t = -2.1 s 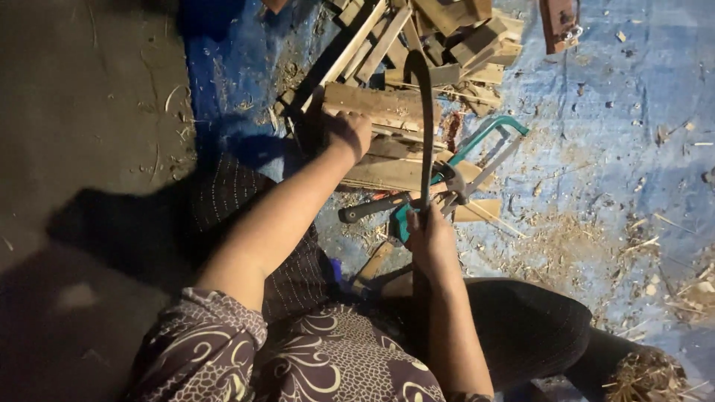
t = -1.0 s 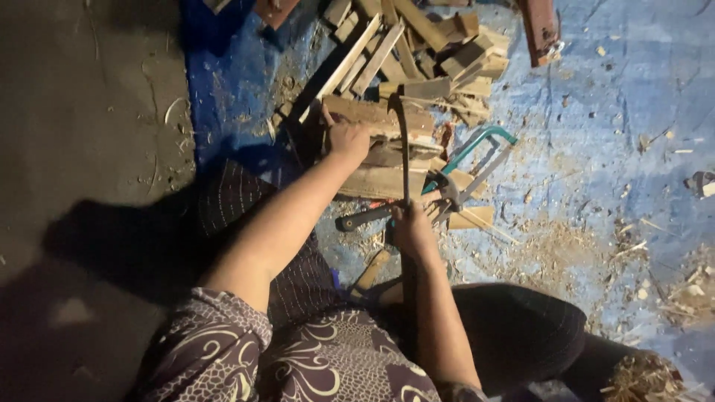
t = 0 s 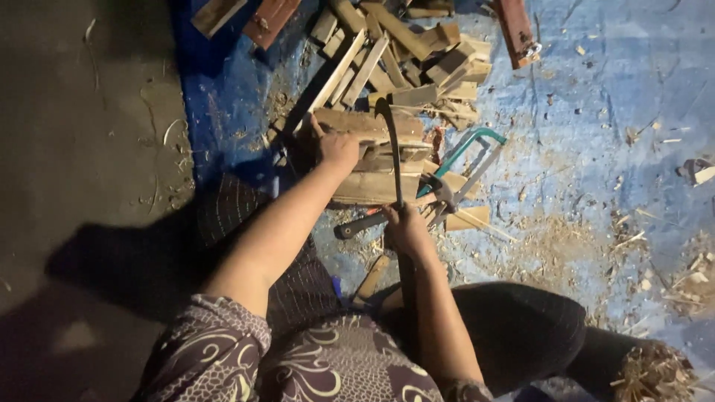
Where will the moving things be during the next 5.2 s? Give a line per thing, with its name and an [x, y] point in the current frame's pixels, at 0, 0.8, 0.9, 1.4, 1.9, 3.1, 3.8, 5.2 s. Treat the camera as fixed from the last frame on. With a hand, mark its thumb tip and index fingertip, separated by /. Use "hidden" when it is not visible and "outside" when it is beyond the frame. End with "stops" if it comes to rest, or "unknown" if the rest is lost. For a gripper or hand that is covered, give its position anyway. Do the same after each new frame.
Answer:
curved billhook knife: [398, 185] [394, 184] [391, 188] [388, 184] [389, 187] [400, 191] [412, 184] [415, 182]
wooden panel with nailed blocks: [378, 150] [379, 150] [377, 151] [378, 151] [381, 154] [388, 146] stops
left hand: [353, 142]/[351, 137] [358, 139]/[356, 144] [358, 139]/[356, 148] [353, 142]/[352, 148] [358, 148]/[354, 153] [366, 158]/[360, 160] [377, 172]/[370, 176] [379, 167]/[372, 171]

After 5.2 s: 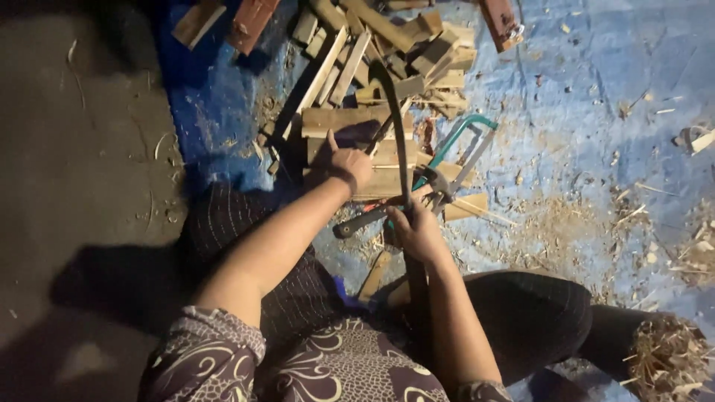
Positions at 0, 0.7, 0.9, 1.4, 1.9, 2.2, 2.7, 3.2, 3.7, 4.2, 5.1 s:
curved billhook knife: [404, 174] [392, 187] [407, 171] [406, 171] [407, 170] [392, 181] [388, 180] [392, 178] [393, 174] [392, 175] [403, 167]
wooden panel with nailed blocks: [378, 138] [381, 134] [382, 133] [379, 137] [374, 138] [370, 129] [366, 125] [365, 122] [368, 126] stops
left hand: [368, 162]/[361, 166] [364, 165]/[359, 169] [368, 160]/[360, 166] [367, 164]/[355, 162] [357, 139]/[345, 148] [348, 140]/[347, 145] [344, 136]/[345, 139] [342, 129]/[342, 137] [337, 120]/[342, 124] [342, 118]/[341, 117] [337, 123]/[342, 127]

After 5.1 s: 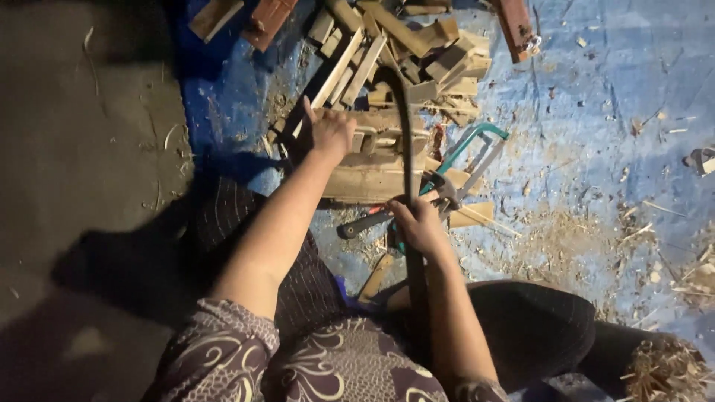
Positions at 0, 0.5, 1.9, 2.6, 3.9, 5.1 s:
curved billhook knife: [408, 174] [402, 177] [406, 172] [384, 184] [379, 191] [366, 201]
wooden panel with nailed blocks: [374, 136] [374, 136] [370, 140] [369, 140] [376, 185] [361, 184]
left hand: [344, 128]/[348, 132] [349, 126]/[346, 127] [342, 137]/[345, 141] [343, 136]/[347, 137] [345, 221]/[338, 204] [337, 208]/[329, 174]
right hand: [388, 207]/[392, 216] [388, 209]/[389, 215] [376, 215]/[378, 220] [374, 214]/[375, 215] [376, 216]/[383, 213] [362, 228]/[366, 226]

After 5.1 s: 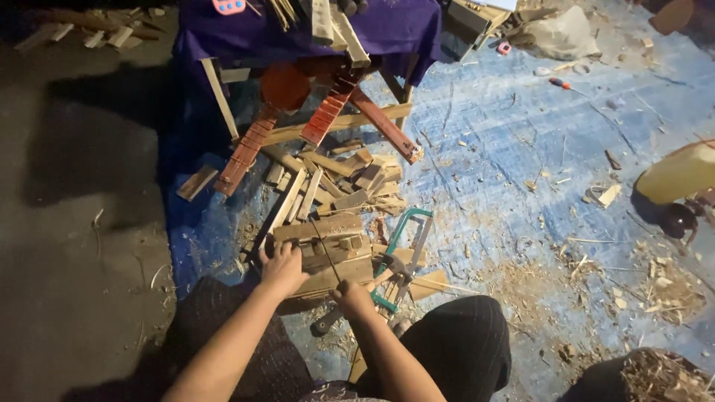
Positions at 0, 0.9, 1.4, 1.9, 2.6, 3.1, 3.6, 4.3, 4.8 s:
curved billhook knife: [333, 268] [342, 259] [338, 231] [341, 241] [358, 223] [332, 234] [339, 240] [338, 233] [346, 230]
wooden panel with nailed blocks: [323, 252] [331, 237] [333, 218] [335, 229] [341, 229] [338, 227] [331, 222] [330, 219] [329, 216]
left hand: [305, 276]/[296, 250] [303, 234]/[303, 239] [312, 225]/[309, 230] [311, 231]/[310, 238] [318, 238]/[315, 239] [317, 240]/[313, 248] [318, 236]/[310, 243] [313, 231]/[313, 239] [312, 226]/[306, 226]
right hand: [333, 292]/[339, 292] [342, 281]/[347, 279] [339, 255]/[348, 256] [337, 262]/[341, 263] [351, 258]/[354, 267] [329, 250]/[329, 257] [337, 259]/[335, 269] [336, 257]/[335, 264] [345, 253]/[339, 255]

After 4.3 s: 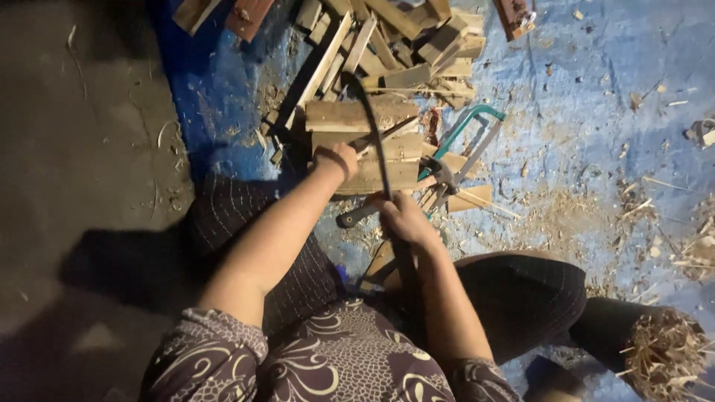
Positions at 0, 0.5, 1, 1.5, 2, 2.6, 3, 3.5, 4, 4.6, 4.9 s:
curved billhook knife: [384, 174] [396, 172] [524, 185] [470, 199] [467, 196] [465, 194] [463, 195] stops
wooden panel with nailed blocks: [370, 141] [369, 138] [370, 108] [418, 91] [418, 93] [417, 94] [418, 96] [419, 98] [418, 105] [416, 100] [418, 96]
left hand: [347, 153]/[344, 160] [347, 148]/[338, 143] [357, 124]/[339, 130] [364, 110]/[359, 124] [369, 126]/[359, 133] [368, 132]/[349, 139] [372, 132]/[356, 135] [373, 134]/[356, 138] [374, 135]/[365, 130] [367, 133]/[356, 129] [379, 129]/[367, 128]
right hand: [379, 205]/[375, 210] [391, 204]/[381, 200] [487, 224]/[477, 210] [447, 223]/[439, 224] [447, 222]/[437, 215] [445, 221]/[434, 212] [442, 220]/[432, 211] [440, 219]/[431, 212] [439, 221]/[429, 211] [437, 222]/[428, 210] [433, 221]/[427, 216]

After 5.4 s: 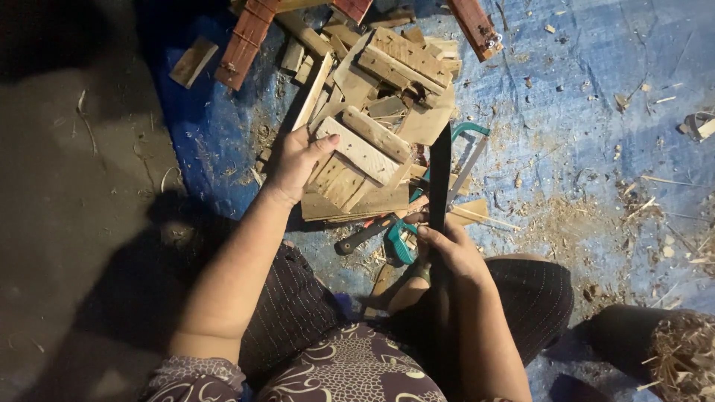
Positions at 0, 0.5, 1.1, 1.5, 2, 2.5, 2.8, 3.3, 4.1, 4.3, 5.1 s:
left hand: [344, 135]/[339, 134] [346, 131]/[337, 132] [343, 133]/[335, 132] [344, 137]/[338, 127] [331, 121]/[329, 137] [351, 136]/[340, 129] [357, 143]/[343, 126] [366, 149]/[337, 113] [361, 154]/[337, 111] [366, 161]/[340, 112] [372, 166]/[341, 112]

